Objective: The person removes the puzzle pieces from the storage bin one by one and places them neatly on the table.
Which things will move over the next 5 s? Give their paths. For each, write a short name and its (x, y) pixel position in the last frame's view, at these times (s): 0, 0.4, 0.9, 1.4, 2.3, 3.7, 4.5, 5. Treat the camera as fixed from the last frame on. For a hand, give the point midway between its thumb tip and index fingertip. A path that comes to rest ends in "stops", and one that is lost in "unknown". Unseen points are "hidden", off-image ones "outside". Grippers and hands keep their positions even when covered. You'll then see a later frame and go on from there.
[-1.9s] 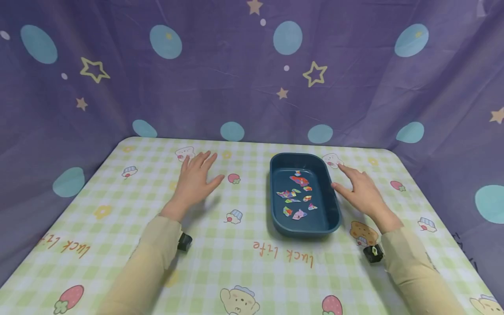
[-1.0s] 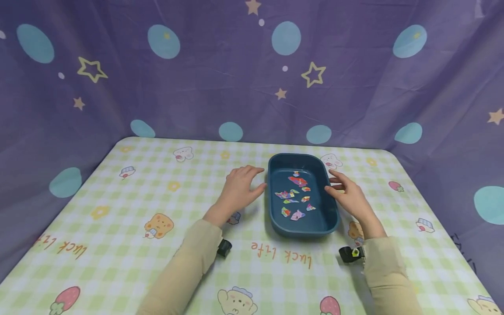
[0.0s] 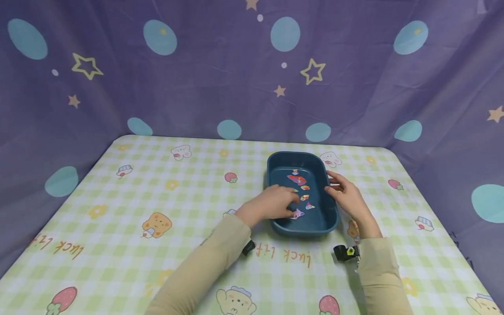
pale purple puzzle piece: (298, 214) (298, 214) (299, 212) (301, 207) (292, 187) (255, 167) (250, 172) (250, 176)
left hand: (291, 210) (290, 216) (293, 214) (294, 208) (287, 186) (251, 166) (245, 171) (244, 175)

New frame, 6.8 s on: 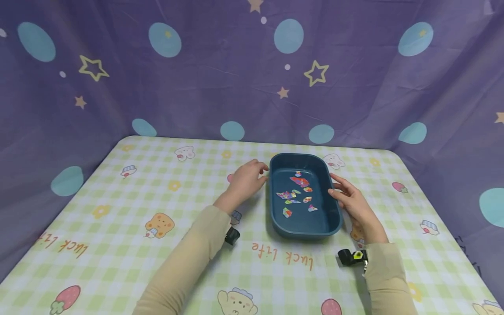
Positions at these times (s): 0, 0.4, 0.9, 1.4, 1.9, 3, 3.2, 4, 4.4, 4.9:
thin blue puzzle piece: (292, 201) (292, 201) (292, 201) (292, 201) (295, 205) (301, 200) (303, 198) (291, 183) (275, 177) (249, 177)
left hand: (262, 173) (278, 181) (286, 190) (288, 199) (285, 203) (293, 199) (295, 197) (283, 183) (268, 177) (248, 178)

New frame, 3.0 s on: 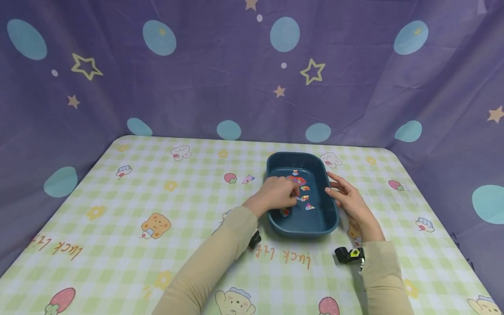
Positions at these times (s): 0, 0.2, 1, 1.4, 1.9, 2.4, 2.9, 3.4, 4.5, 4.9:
thin blue puzzle piece: (298, 199) (300, 197) (288, 182) (272, 176) (246, 177) (237, 176) (237, 177) (236, 179) hidden hidden
left hand: (290, 198) (292, 196) (280, 182) (265, 176) (245, 177) (232, 177) (231, 176) (229, 180) (242, 171) (254, 169)

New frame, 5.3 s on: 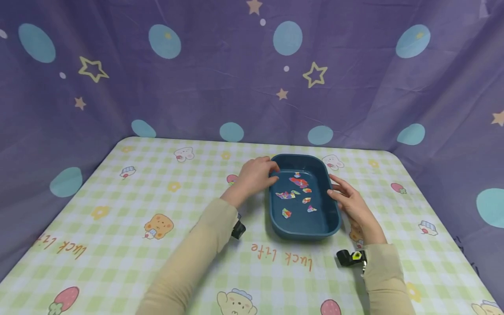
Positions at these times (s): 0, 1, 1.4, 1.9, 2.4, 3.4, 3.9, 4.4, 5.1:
purple and yellow puzzle piece: (284, 195) (284, 195) (284, 195) (290, 194) (290, 194) (295, 189) (297, 185) (293, 179) (276, 167)
left hand: (272, 175) (285, 192) (282, 197) (281, 199) (281, 198) (286, 191) (287, 184) (285, 178) (269, 168)

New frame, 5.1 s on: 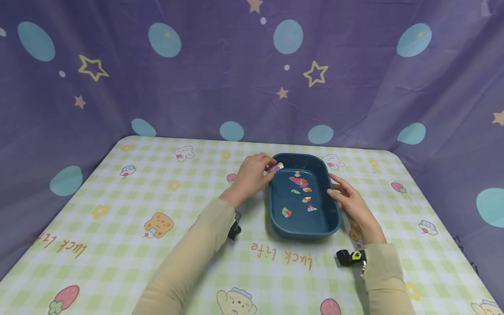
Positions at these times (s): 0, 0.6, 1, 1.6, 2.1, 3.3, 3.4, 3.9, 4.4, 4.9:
purple and yellow puzzle piece: (276, 167) (254, 164) (240, 165) (235, 172) (233, 173) (232, 175) (232, 175) (228, 178) stops
left hand: (269, 168) (248, 165) (235, 165) (230, 172) (227, 172) (225, 175) (225, 175) (228, 171) (254, 168) (282, 190)

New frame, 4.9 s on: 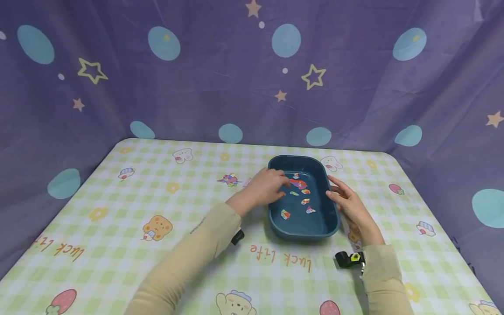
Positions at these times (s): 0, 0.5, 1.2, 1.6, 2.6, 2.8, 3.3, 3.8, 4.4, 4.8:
orange and green puzzle piece: (285, 214) (285, 214) (287, 215) (288, 214) (293, 203) (290, 199) (278, 187) (255, 183) (230, 178) (214, 179)
left hand: (281, 191) (285, 209) (280, 216) (282, 216) (289, 206) (286, 202) (274, 191) (252, 186) (226, 181) (212, 179)

